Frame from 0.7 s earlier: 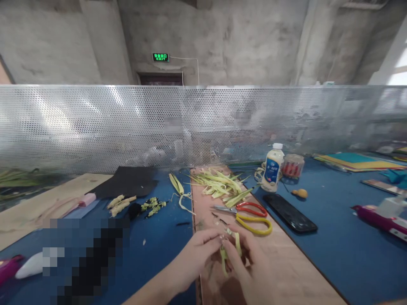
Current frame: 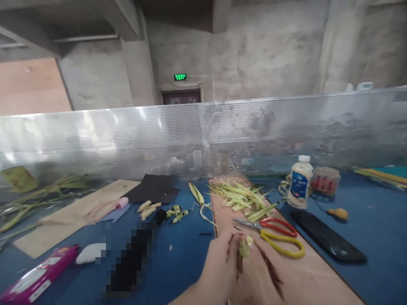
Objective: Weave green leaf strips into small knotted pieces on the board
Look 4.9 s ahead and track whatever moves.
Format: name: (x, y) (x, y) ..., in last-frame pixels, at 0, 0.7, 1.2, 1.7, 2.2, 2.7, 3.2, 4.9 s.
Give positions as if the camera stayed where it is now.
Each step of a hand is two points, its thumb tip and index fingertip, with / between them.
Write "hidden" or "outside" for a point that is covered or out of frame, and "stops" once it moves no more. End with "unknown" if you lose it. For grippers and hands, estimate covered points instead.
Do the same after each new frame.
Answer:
knotted green leaf strip piece: (244, 246) (215, 213) (222, 211) (219, 217) (225, 223) (227, 227) (227, 228) (239, 240)
left hand: (238, 234)/(247, 251) (203, 206)/(209, 209) (207, 207)/(212, 210) (211, 208)/(213, 213) (217, 214)/(220, 218) (219, 217)/(221, 219) (219, 218)/(222, 223) unknown
right hand: (254, 251)/(250, 237) (224, 207)/(219, 210) (230, 203)/(224, 209) (272, 213)/(285, 214) (278, 214)/(287, 211) (244, 222)/(243, 214) (292, 229)/(293, 211) (244, 231)/(237, 242)

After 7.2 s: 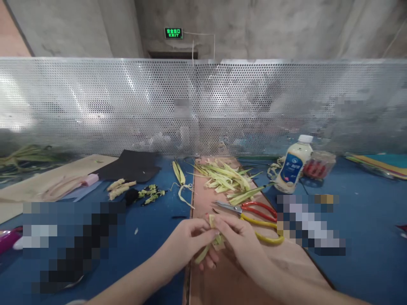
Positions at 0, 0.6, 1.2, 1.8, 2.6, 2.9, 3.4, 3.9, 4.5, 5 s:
knotted green leaf strip piece: (214, 238) (207, 227) (208, 226) (214, 233) (216, 230) (217, 225) (219, 228) (217, 227) (216, 224) (220, 231)
left hand: (218, 227)/(217, 240) (208, 215)/(209, 229) (206, 217)/(202, 230) (212, 225)/(201, 230) (210, 224)/(203, 222) (218, 235)/(203, 222) (219, 242)/(207, 226) (220, 243)/(208, 223) (213, 226)/(216, 219) (217, 234)/(219, 230)
right hand: (215, 217)/(210, 230) (216, 228)/(208, 223) (213, 231)/(207, 229) (209, 237)/(211, 235) (212, 232)/(217, 230) (212, 224)/(217, 224) (212, 227)/(215, 224) (220, 218)/(220, 226) (218, 222)/(206, 229) (221, 220)/(220, 226)

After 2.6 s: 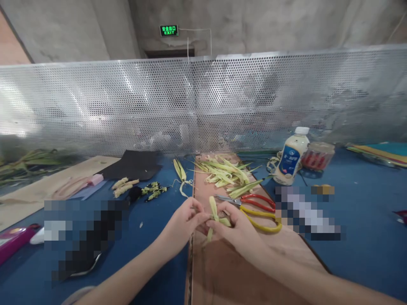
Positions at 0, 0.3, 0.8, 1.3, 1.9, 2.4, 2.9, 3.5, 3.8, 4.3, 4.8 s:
knotted green leaf strip piece: (215, 220) (216, 216) (218, 218) (216, 217) (215, 215) (219, 221) (220, 221) (219, 219) (214, 216) (212, 216) (223, 231)
left hand: (209, 215)/(202, 214) (217, 224)/(203, 214) (217, 231)/(206, 217) (218, 231)/(208, 215) (212, 216)/(215, 211) (216, 224)/(218, 221) (218, 221)/(215, 216) (216, 220)/(211, 221) (212, 215)/(208, 215) (212, 217)/(210, 215) (221, 233)/(219, 230)
right hand: (211, 222)/(216, 221) (211, 215)/(216, 215) (211, 218)/(214, 216) (218, 209)/(219, 217) (216, 212)/(205, 220) (219, 211)/(219, 217) (220, 210)/(225, 216) (220, 209)/(222, 215) (216, 220)/(216, 223) (213, 220)/(225, 235) (221, 209)/(216, 213)

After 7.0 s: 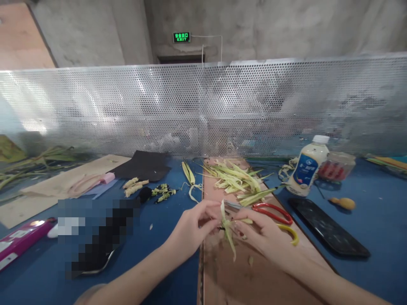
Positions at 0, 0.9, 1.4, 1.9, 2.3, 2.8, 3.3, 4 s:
knotted green leaf strip piece: (228, 225) (237, 206) (238, 202) (223, 217) (225, 218) (227, 223) (233, 232) (237, 236)
left hand: (218, 222)/(221, 207) (219, 220)/(217, 202) (215, 218)/(218, 214) (219, 225)/(225, 219) (224, 224)/(222, 224) (225, 231)/(226, 228) (231, 240)/(233, 234) (235, 233)/(233, 238)
right hand: (236, 222)/(234, 227) (249, 209)/(249, 219) (257, 205)/(251, 213) (236, 231)/(226, 225) (237, 229)/(229, 220) (233, 217)/(226, 213) (240, 221)/(235, 225) (245, 221)/(243, 217)

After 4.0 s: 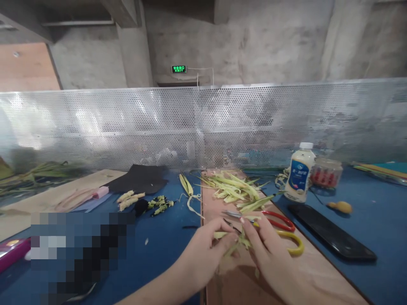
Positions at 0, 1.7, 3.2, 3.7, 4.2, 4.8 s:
knotted green leaf strip piece: (240, 240) (235, 239) (234, 255) (229, 251) (228, 239) (213, 197)
left hand: (237, 235)/(236, 243) (228, 219)/(230, 234) (229, 230)/(231, 245) (220, 223)/(223, 241) (218, 216)/(222, 232) (216, 201)/(219, 205)

